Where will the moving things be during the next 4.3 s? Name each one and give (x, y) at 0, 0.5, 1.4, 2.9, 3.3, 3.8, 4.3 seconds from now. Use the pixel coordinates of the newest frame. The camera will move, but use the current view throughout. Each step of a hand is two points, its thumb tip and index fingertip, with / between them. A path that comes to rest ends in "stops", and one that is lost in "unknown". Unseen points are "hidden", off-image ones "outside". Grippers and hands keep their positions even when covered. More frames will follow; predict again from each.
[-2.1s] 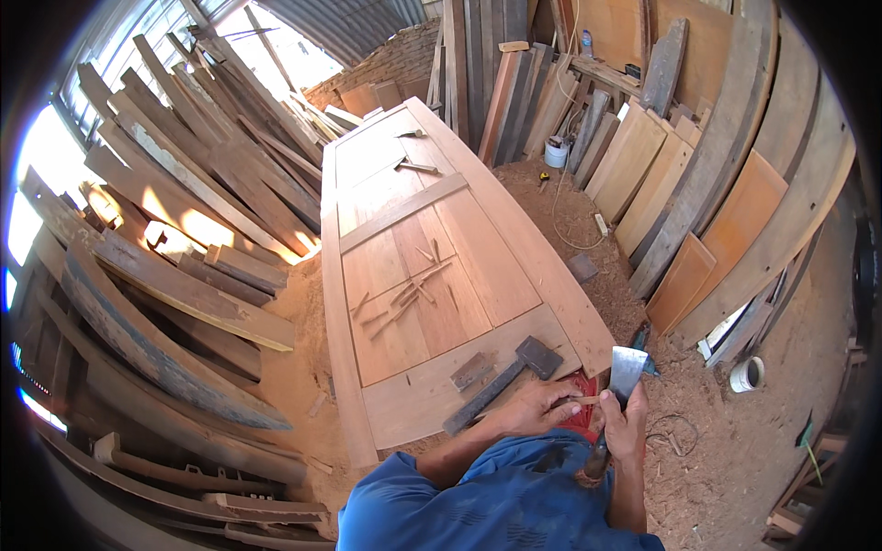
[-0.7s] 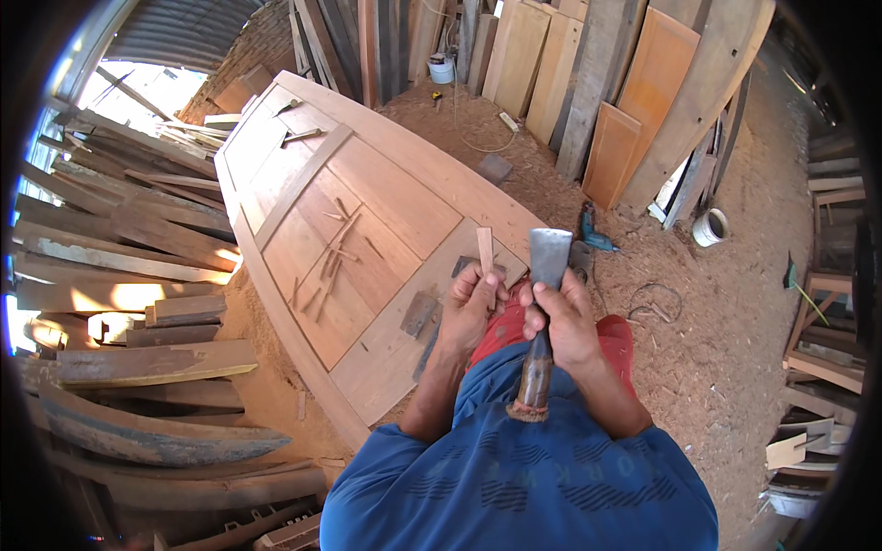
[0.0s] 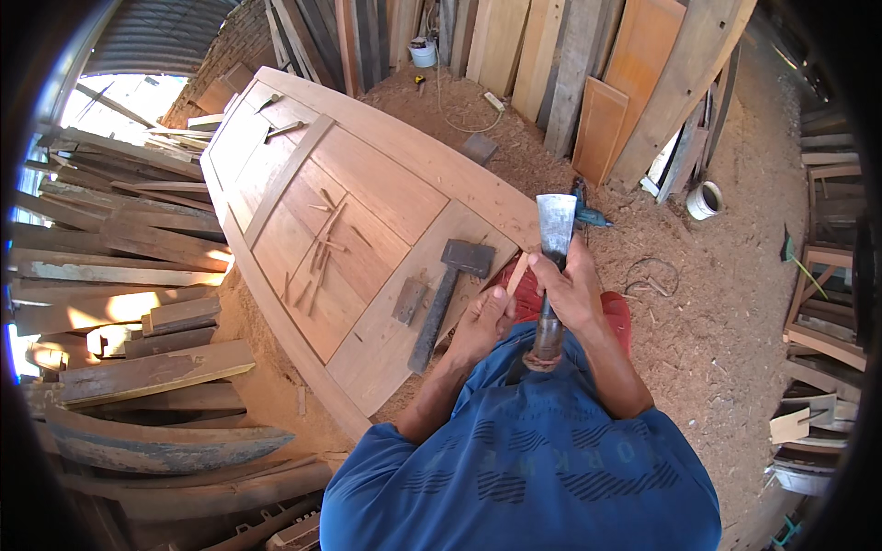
wide chisel with wooden handle: (551, 282) (504, 354) (521, 349) (516, 350) (532, 347) (504, 350) (561, 292)
small wooden peg: (515, 278) (494, 247) (514, 245) (504, 247) (468, 258) (484, 246) (520, 291)
left hand: (497, 287)/(509, 313) (470, 263)/(496, 276) (489, 277)/(506, 296) (473, 279)/(506, 281) (463, 274)/(480, 291) (473, 272)/(492, 274) (509, 311)/(504, 318)
right hand: (538, 256)/(545, 245) (492, 317)/(484, 312) (518, 315)/(509, 302) (508, 319)/(496, 313) (530, 317)/(523, 304) (495, 323)/(485, 309) (544, 269)/(553, 264)

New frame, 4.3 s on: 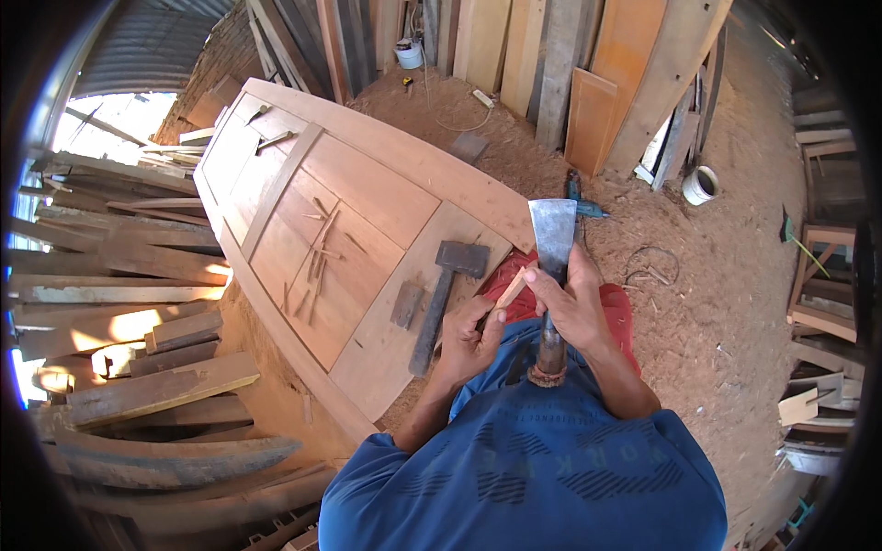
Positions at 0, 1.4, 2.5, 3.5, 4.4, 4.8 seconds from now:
wide chisel with wooden handle: (553, 289) (556, 276) (502, 353) (504, 349) (557, 281) (533, 310)
small wooden peg: (511, 291) (525, 284) (489, 236) (491, 233) (512, 303) (489, 247)
left hand: (502, 311)/(497, 318) (521, 298)/(522, 299) (463, 269)/(492, 276) (467, 273)/(487, 268) (492, 300)/(511, 329) (466, 254)/(493, 280)
right hand: (533, 267)/(542, 261) (536, 260)/(542, 245) (488, 320)/(475, 313) (491, 313)/(477, 305) (527, 263)/(535, 234) (533, 265)/(526, 262)

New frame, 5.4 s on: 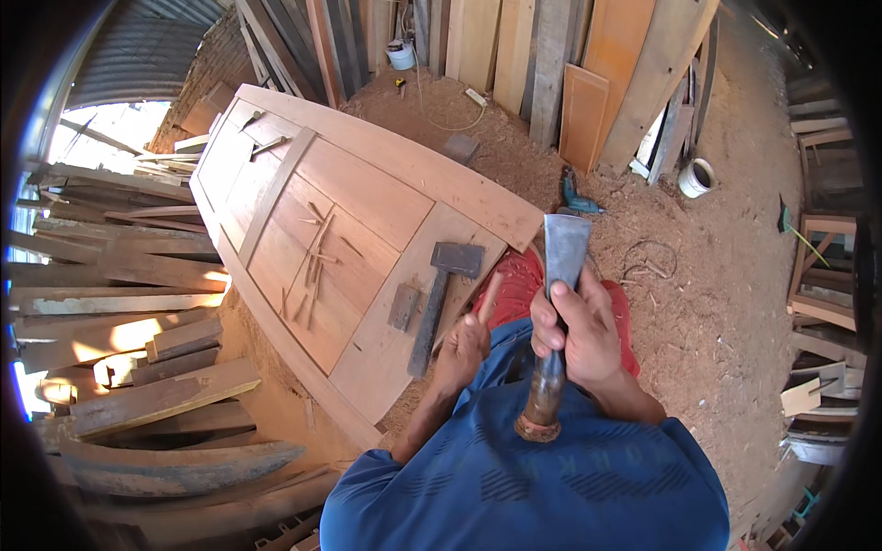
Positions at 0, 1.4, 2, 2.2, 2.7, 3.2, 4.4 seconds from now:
wide chisel with wooden handle: (554, 325) (546, 297) (505, 356) (586, 315) (552, 283) (492, 354) (559, 290)
small wooden peg: (489, 299) (489, 263) (492, 245) (498, 320) (512, 295) (489, 239) (519, 303)
left hand: (473, 310)/(491, 334) (471, 274)/(495, 303) (469, 289)/(500, 294) (477, 340)/(487, 366) (484, 304)/(507, 336) (459, 273)/(487, 279) (507, 322)/(509, 338)
right hand: (554, 285)/(549, 281) (540, 254)/(537, 246) (500, 317)/(485, 302) (582, 285)/(573, 270) (537, 254)/(538, 236) (479, 318)/(464, 309) (534, 272)/(545, 248)

